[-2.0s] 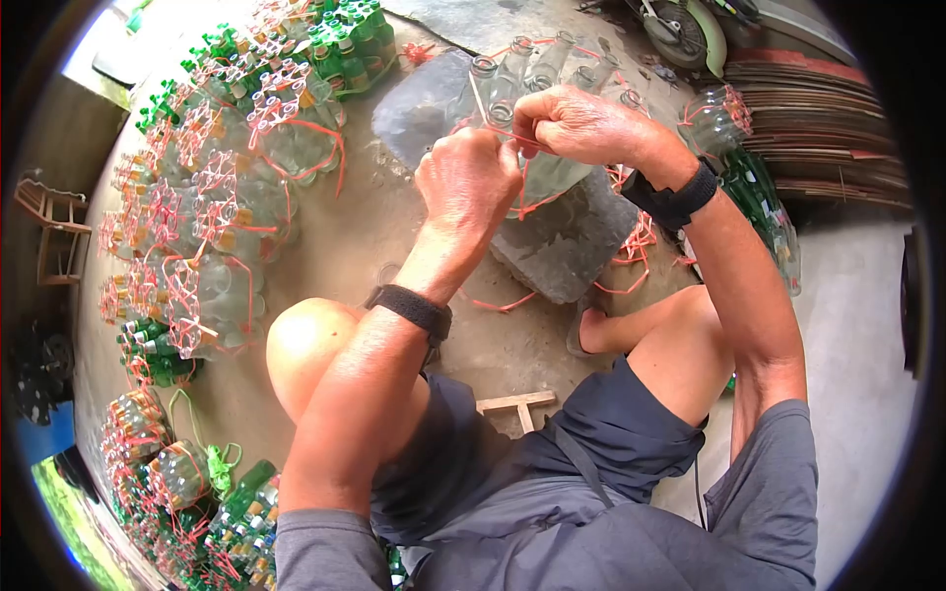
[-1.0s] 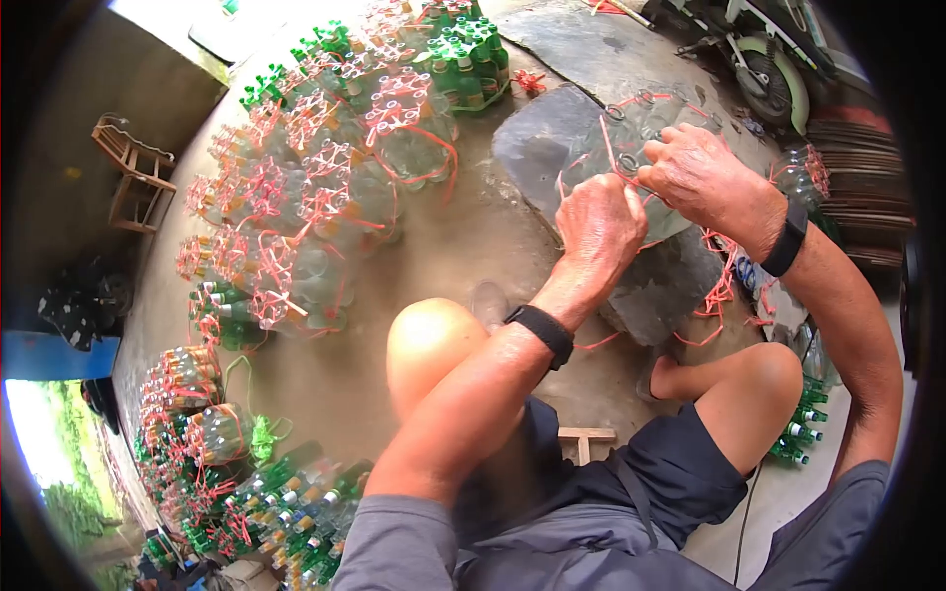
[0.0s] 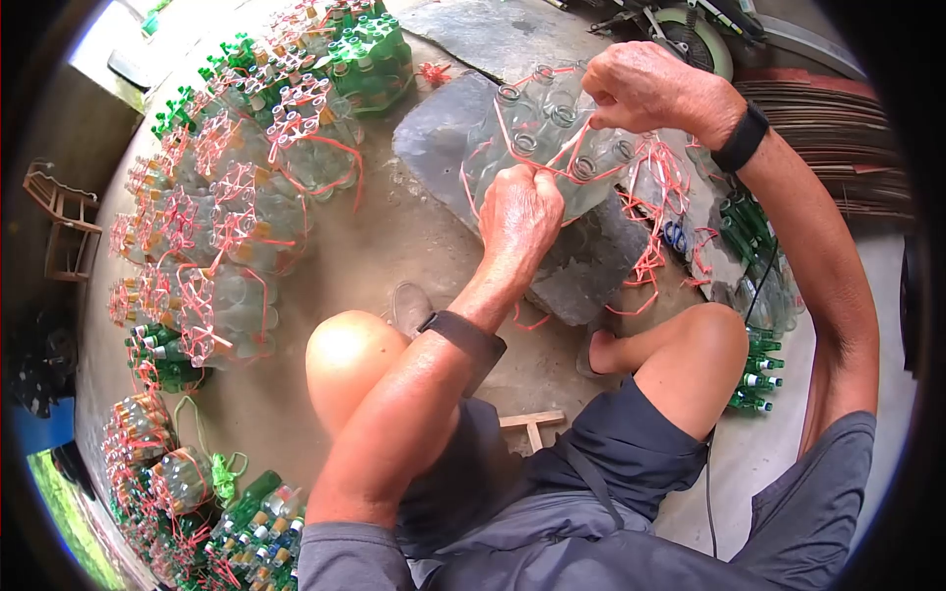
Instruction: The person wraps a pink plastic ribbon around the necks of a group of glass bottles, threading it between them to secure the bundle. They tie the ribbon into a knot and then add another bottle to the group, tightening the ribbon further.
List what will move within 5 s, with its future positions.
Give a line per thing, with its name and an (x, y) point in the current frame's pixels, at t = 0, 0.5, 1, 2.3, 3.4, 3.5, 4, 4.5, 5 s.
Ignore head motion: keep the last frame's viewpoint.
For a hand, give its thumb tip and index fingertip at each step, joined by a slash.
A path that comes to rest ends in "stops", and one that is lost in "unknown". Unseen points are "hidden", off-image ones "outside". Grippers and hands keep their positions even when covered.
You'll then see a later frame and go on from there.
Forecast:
pink plastic ribbon: (565, 152) (564, 146) (556, 146) (540, 177) (554, 173) (557, 176) (557, 176) (546, 170) (546, 168)
left hand: (543, 172)/(542, 189) (541, 174)/(542, 190) (536, 179)/(542, 190) (530, 211)/(538, 223) (547, 175)/(550, 185) (555, 178)/(557, 181) (546, 180)/(551, 181) (537, 180)/(542, 186) (534, 172)/(525, 174)
right hand: (603, 115)/(619, 96) (567, 98)/(571, 90) (559, 94)/(562, 99) (544, 107)/(555, 100) (531, 208)/(538, 218) (533, 215)/(540, 222) (580, 176)/(594, 156) (568, 173)/(584, 162) (563, 172)/(580, 163)

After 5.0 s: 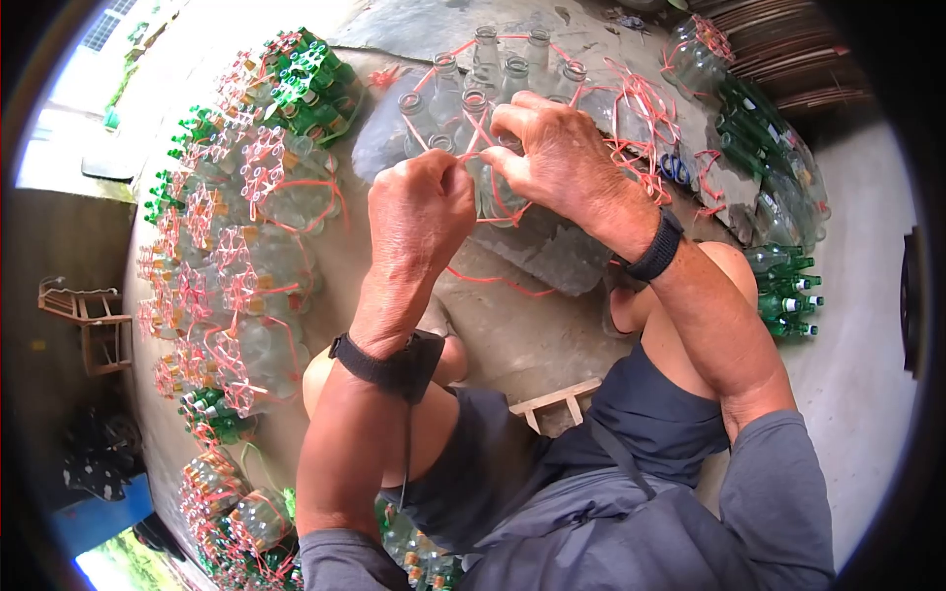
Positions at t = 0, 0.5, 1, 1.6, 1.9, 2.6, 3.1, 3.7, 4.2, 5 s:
pink plastic ribbon: (470, 157) (475, 147) (472, 138) (467, 136) (462, 145) (492, 153) (544, 153) (542, 149) (527, 168) (506, 166)
bundle of clear glass bottles: (489, 115) (486, 116) (487, 117) (485, 118) (485, 118) (493, 126) (509, 125) stops
left hand: (456, 166)/(452, 170) (458, 145)/(455, 147) (454, 114)/(453, 112) (446, 117)/(438, 116) (435, 127)/(426, 129) (458, 144)/(449, 155) (515, 155)/(510, 163) (503, 166)/(507, 162) (501, 177)/(501, 175) (489, 172)/(490, 177)
right hand: (488, 154)/(506, 137) (492, 154)/(504, 135) (494, 154)/(503, 138) (496, 157)/(501, 136) (497, 159)/(506, 136) (525, 150)/(530, 125) (569, 135)/(558, 115) (570, 141)/(554, 115) (568, 141)/(555, 111) (551, 114)/(532, 108)

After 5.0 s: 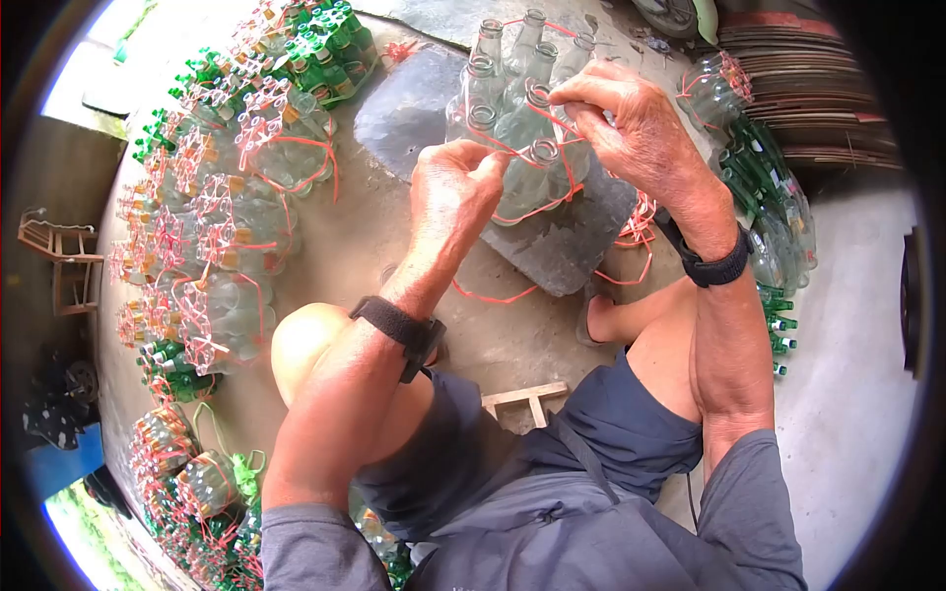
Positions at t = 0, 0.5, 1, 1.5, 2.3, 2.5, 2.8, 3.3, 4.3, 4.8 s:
pink plastic ribbon: (519, 154) (508, 147) (506, 148) (513, 139) (536, 128) (540, 128) (536, 136) (542, 127) (537, 123) (533, 132)
left hand: (501, 156)/(500, 162) (508, 138)/(486, 172) (499, 146)/(485, 172) (507, 145)/(487, 183) (514, 143)/(501, 173) (514, 146)/(505, 174) (509, 162)/(508, 186) (521, 150)/(515, 168) (514, 149)/(520, 158) (510, 161)/(513, 180)
right hand: (579, 110)/(561, 101) (559, 133)/(508, 139) (563, 140)/(509, 148) (545, 122)/(529, 120) (574, 102)/(583, 94) (581, 103)/(594, 89) (559, 115)/(575, 99) (554, 97)/(572, 91) (548, 75)/(545, 70) (558, 86)/(541, 90)

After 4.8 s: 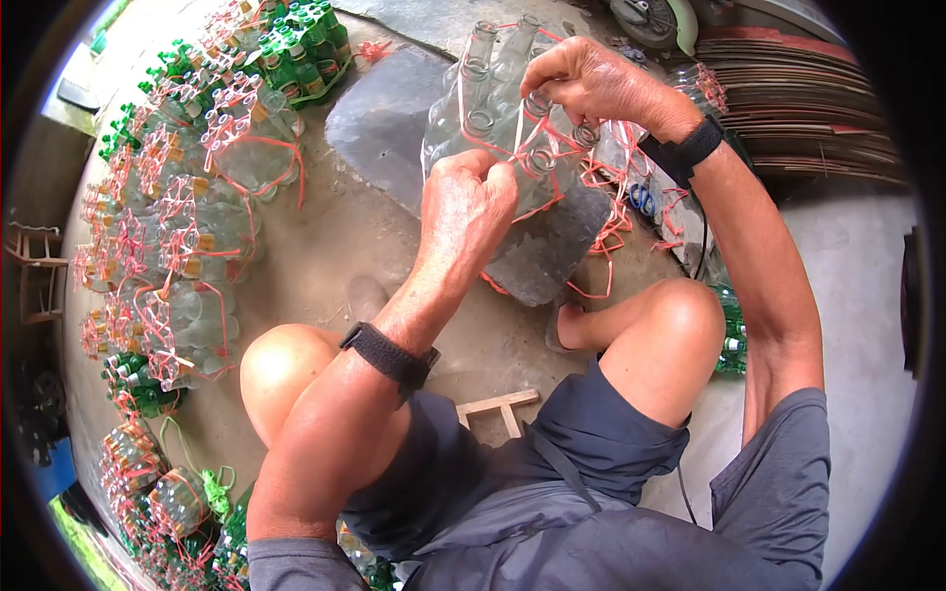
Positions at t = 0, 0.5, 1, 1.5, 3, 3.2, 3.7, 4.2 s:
pink plastic ribbon: (520, 140) (507, 152) (501, 155) (498, 158) (581, 250) (612, 233) (659, 217) (677, 229)
bundle of clear glass bottles: (506, 112) (506, 112) (513, 139) (509, 152) (509, 131) stops
left hand: (497, 171)/(497, 190) (485, 176)/(490, 194) (495, 167)/(490, 188) (488, 169)/(483, 189) (493, 180)/(483, 196) (492, 181)/(482, 198) (491, 190)/(477, 206) (491, 181)/(479, 203)
right hand: (549, 95)/(530, 97) (551, 91)/(532, 88) (517, 174)/(531, 147) (521, 172)/(532, 151) (709, 284)/(718, 276) (771, 252)/(779, 259) (818, 223)/(813, 229) (814, 239)/(805, 239)

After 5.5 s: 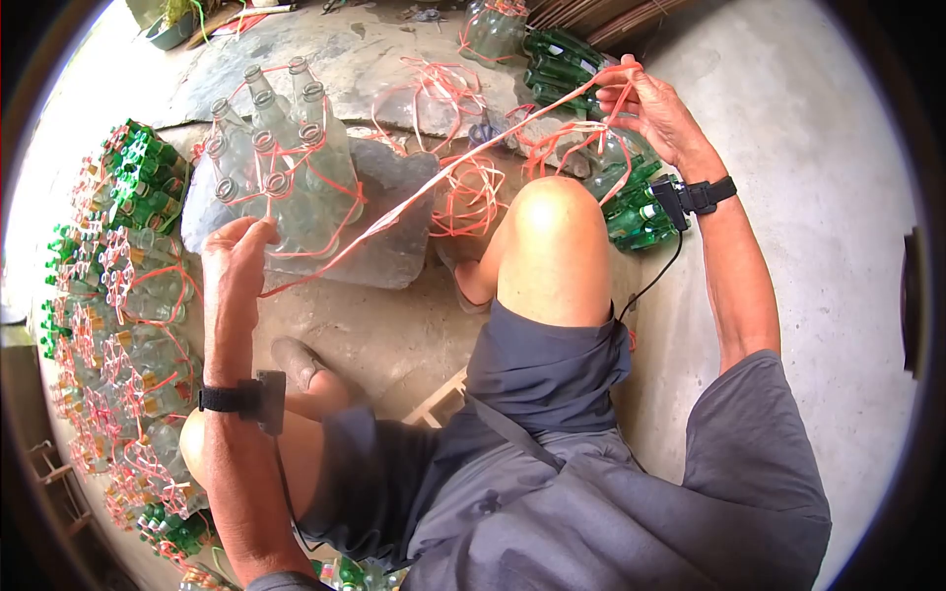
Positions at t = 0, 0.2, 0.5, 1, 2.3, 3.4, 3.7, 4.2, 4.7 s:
pink plastic ribbon: (466, 157) (463, 155) (464, 172) (442, 243) (321, 234) (342, 240) (357, 239) (358, 236) (344, 237)
left hand: (268, 221)/(275, 243) (268, 221)/(274, 242) (268, 220)/(276, 242) (278, 213)/(288, 234) (310, 222)/(309, 234) (312, 225)/(312, 231) stops
right hand: (630, 65)/(602, 73) (629, 71)/(595, 83) (625, 71)/(583, 85) (549, 37)/(489, 74) (323, 207)/(315, 205) (348, 235)/(341, 234) (429, 171)/(418, 168) (405, 180)/(401, 176) (352, 211)/(384, 209)

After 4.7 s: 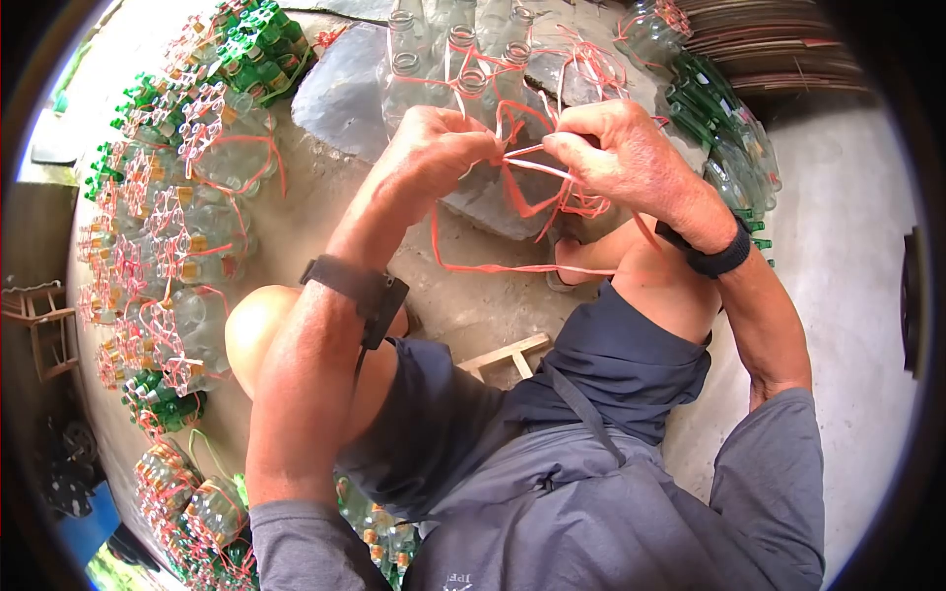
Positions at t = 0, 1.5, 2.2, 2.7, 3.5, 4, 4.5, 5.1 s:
pink plastic ribbon: (526, 164) (525, 205) (587, 231) (492, 219) (428, 84) (433, 74) stops
left hand: (502, 142)/(494, 149) (506, 137)/(494, 146) (457, 108)/(465, 133) (430, 107)/(440, 118) (404, 84)/(398, 90) (412, 69)/(400, 81) (423, 42)/(420, 45) (419, 43)/(409, 47)
right hand: (553, 143)/(580, 157) (544, 184)/(534, 174) (708, 111)/(706, 119) (563, 97)/(560, 75) (455, 88)/(468, 74) (453, 88)/(462, 76) (462, 89)/(461, 74) (463, 96)/(453, 72)

